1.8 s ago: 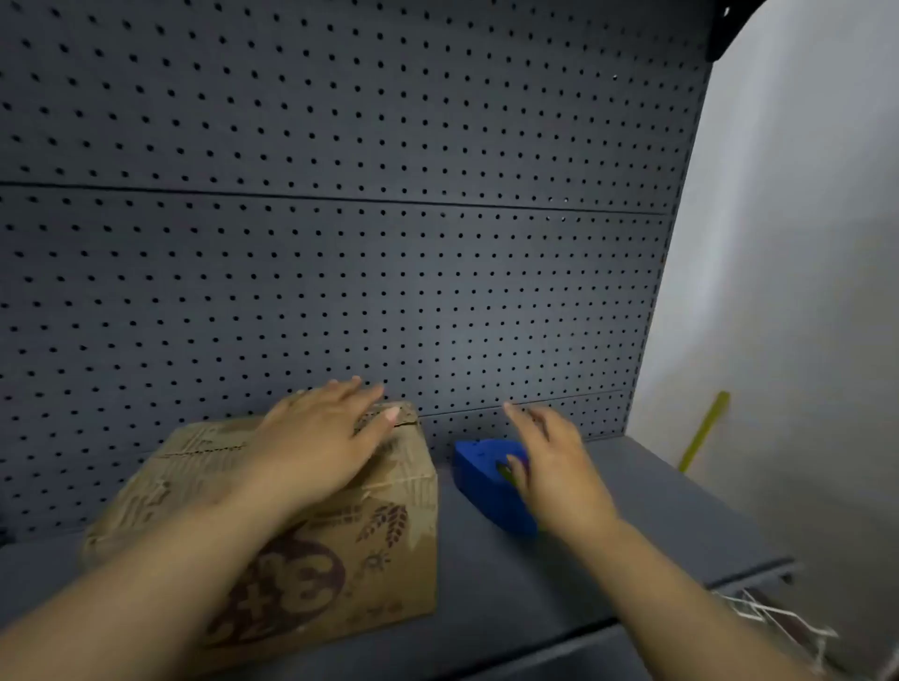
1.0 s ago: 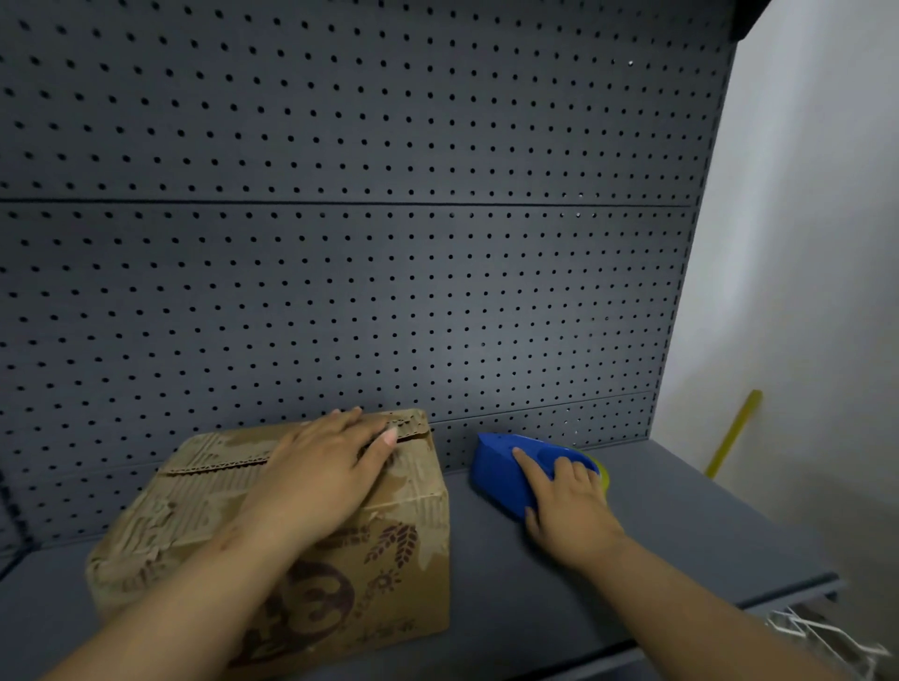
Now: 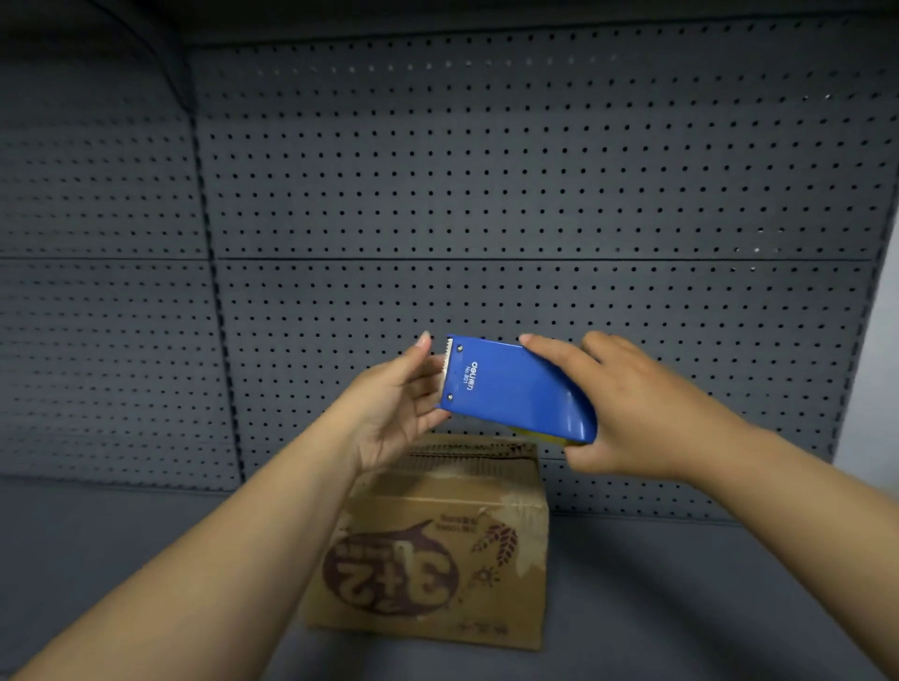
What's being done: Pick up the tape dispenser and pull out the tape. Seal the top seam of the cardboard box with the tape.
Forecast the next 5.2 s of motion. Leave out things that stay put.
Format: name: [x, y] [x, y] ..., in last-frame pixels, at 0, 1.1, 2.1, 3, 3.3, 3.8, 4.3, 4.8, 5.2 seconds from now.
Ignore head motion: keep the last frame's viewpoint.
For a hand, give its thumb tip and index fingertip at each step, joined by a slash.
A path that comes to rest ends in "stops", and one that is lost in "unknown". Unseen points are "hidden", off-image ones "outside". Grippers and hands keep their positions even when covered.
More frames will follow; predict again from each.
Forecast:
blue tape dispenser with yellowish tape roll: [531, 396] [401, 349] [454, 403] [447, 406] [458, 407] [471, 411] [482, 407] [494, 411] [591, 443]
left hand: [435, 337]/[452, 367] [371, 327]/[375, 332] [343, 434]/[341, 437] [333, 459]/[327, 491] [403, 414]/[404, 399] [400, 435]/[403, 418] [401, 438]/[401, 419] stops
right hand: [557, 450]/[518, 335] [451, 410]/[413, 302] [498, 454]/[451, 360] [486, 448]/[436, 359] [487, 447]/[440, 361] [520, 445]/[446, 372] [522, 437]/[459, 355] [536, 432]/[462, 371] [631, 476]/[567, 394]

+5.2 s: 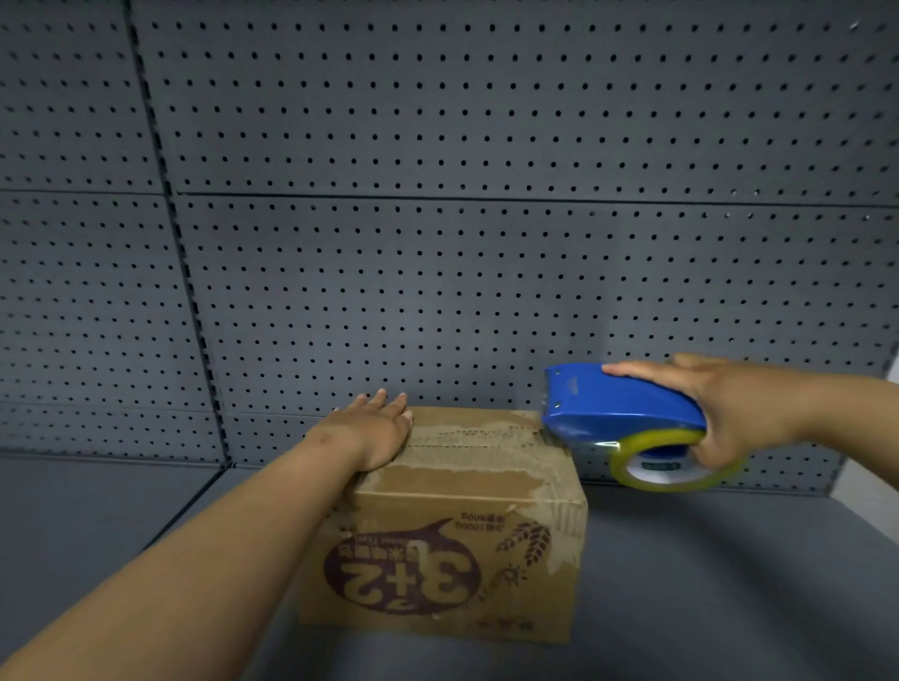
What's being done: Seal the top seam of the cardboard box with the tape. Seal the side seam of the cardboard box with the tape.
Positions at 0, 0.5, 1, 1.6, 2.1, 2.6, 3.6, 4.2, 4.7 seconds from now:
blue tape dispenser with yellowish tape roll: [641, 423] [690, 455] [678, 464] [751, 449] [694, 441] [672, 439] [737, 510] [684, 363] [601, 313]
left hand: [407, 413]/[402, 389] [409, 408]/[405, 379] [545, 431]/[534, 407] [537, 438]/[536, 409] [534, 437]/[533, 410] [535, 437]/[534, 409] [532, 435]/[532, 407] [596, 451]/[600, 448] [466, 285]/[475, 308]
right hand: [677, 457]/[606, 362] [726, 493]/[651, 395] [710, 497]/[644, 403] [777, 489]/[708, 384] [713, 452]/[615, 417] [684, 446]/[592, 412] [749, 498]/[636, 490] [684, 386]/[653, 301] [603, 353]/[591, 250]

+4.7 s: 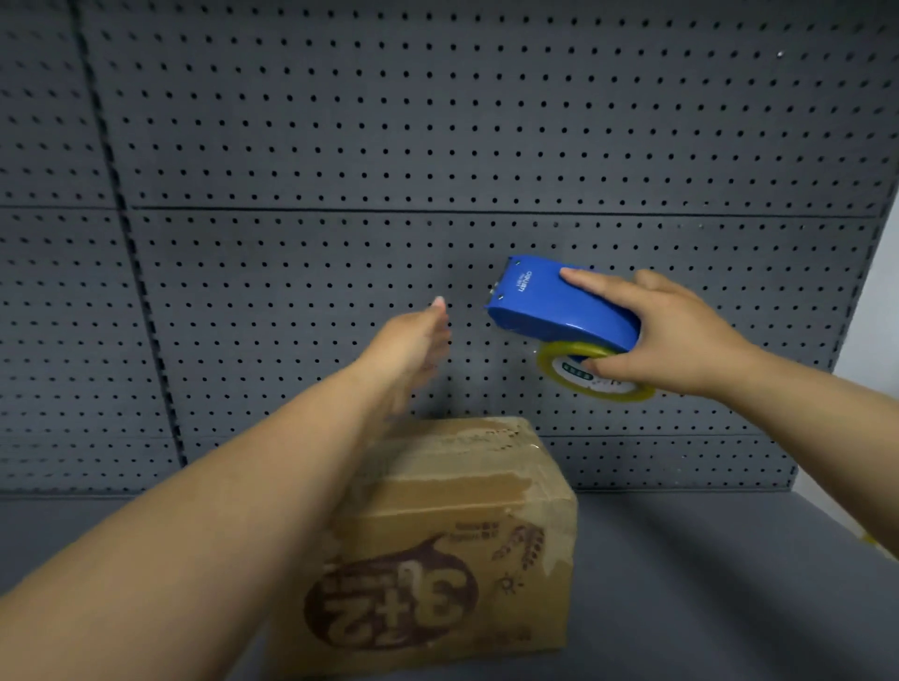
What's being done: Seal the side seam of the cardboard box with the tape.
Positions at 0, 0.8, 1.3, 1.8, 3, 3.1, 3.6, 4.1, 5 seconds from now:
blue tape dispenser with yellowish tape roll: [576, 323] [310, 324] [215, 358] [49, 448] [158, 423] [128, 437] [35, 514] [168, 528] [174, 553]
left hand: [442, 299]/[452, 323] [318, 303]/[318, 310] [283, 298]/[283, 309] [222, 370]/[221, 370] [297, 369]/[288, 361] [295, 372]/[287, 364] [310, 403]/[311, 398] [343, 428]/[336, 427] [304, 461]/[364, 461]
right hand: [579, 362]/[564, 262] [316, 375]/[305, 274] [195, 424]/[234, 270] [5, 544]/[94, 328] [126, 489]/[197, 328] [80, 502]/[186, 335] outside/[135, 403] [139, 572]/[229, 418] [129, 627]/[229, 448]

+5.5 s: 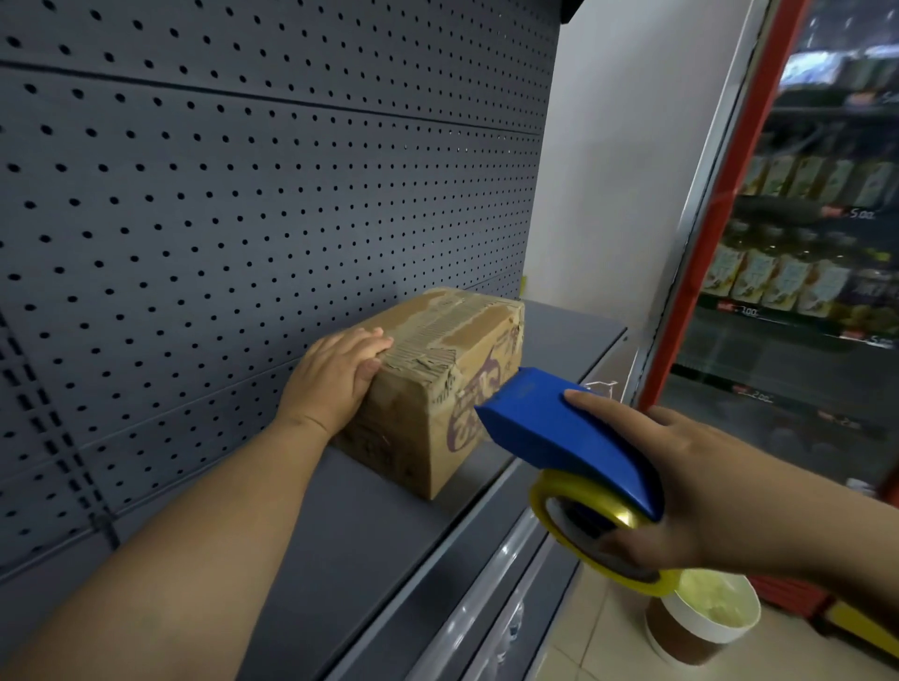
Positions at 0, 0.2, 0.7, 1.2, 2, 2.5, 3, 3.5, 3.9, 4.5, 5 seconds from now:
blue tape dispenser with yellowish tape roll: [583, 475] [603, 492] [559, 474] [549, 472] [580, 376] [611, 378] [595, 312] [557, 241] [534, 228] [535, 227] [577, 260]
left hand: [385, 349]/[390, 338] [384, 347]/[390, 333] [411, 342]/[406, 329] [419, 361]/[406, 338] [459, 407]/[414, 353] [462, 399]/[413, 337] [383, 316]/[320, 314] [422, 225]/[413, 251] [464, 217]/[471, 220] [450, 193]/[454, 198] [442, 244]/[443, 250]
right hand: [600, 556]/[560, 382] [605, 562]/[567, 399] [508, 477]/[489, 419] [501, 472]/[489, 434] [569, 385]/[540, 305] [608, 390]/[566, 302] [593, 334]/[569, 250] [563, 270]/[551, 190] [533, 257]/[532, 180] [537, 247]/[526, 182] [576, 259]/[547, 222]

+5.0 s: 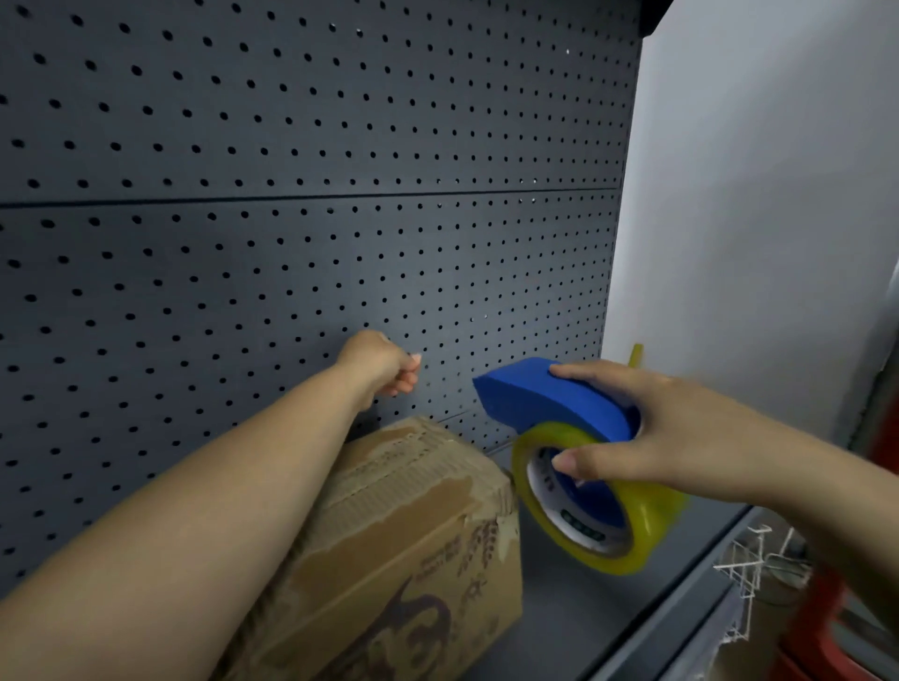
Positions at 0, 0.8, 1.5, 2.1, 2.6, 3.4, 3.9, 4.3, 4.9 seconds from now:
blue tape dispenser with yellowish tape roll: [576, 452] [574, 490] [579, 503] [655, 552] [655, 577] [673, 626] [674, 604] [664, 575] [672, 588]
left hand: [419, 358]/[415, 369] [406, 415]/[403, 424] [450, 419]/[433, 436] [451, 425]/[438, 434] [446, 425]/[435, 433] [475, 422]/[440, 423] [507, 462]/[449, 453] [507, 462]/[449, 455] [512, 463]/[455, 448]
right hand: [557, 464]/[533, 358] [558, 494]/[527, 400] [567, 508]/[536, 411] [665, 566]/[591, 444] [659, 606]/[592, 460] [660, 660]/[591, 515] [669, 601]/[589, 519] [657, 591]/[577, 499] [674, 588]/[587, 498]

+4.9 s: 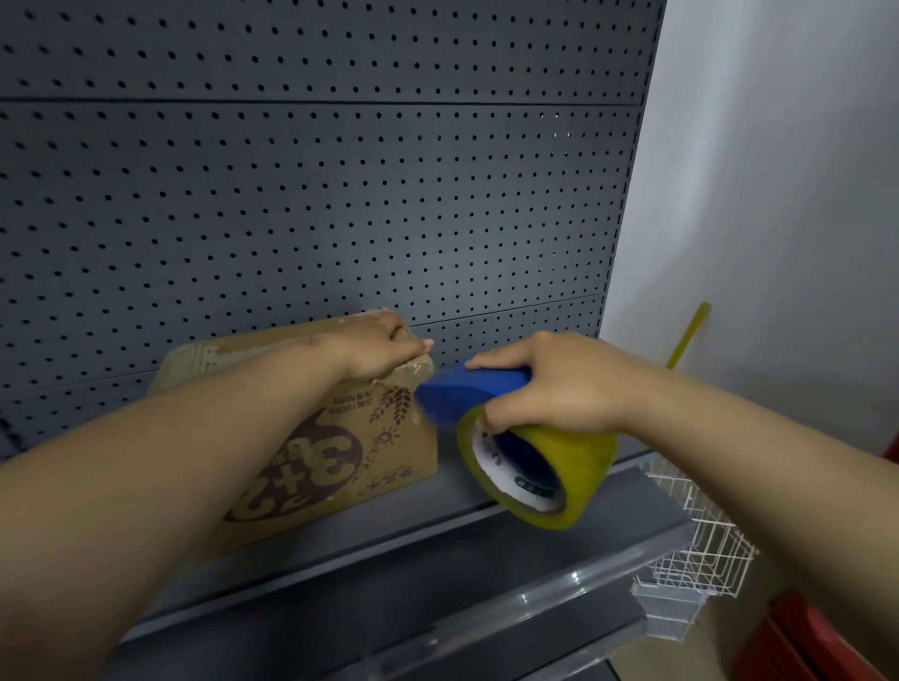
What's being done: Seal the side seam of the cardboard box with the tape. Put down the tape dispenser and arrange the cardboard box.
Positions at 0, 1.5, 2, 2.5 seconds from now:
blue tape dispenser with yellowish tape roll: [517, 438] [491, 369] stops
left hand: [434, 340]/[404, 331] [345, 289]/[346, 319] [118, 350]/[166, 351] [96, 328]/[161, 335]
right hand: [485, 416]/[457, 357] [454, 318]/[458, 305] [421, 295]/[392, 332] [430, 290]/[387, 323]

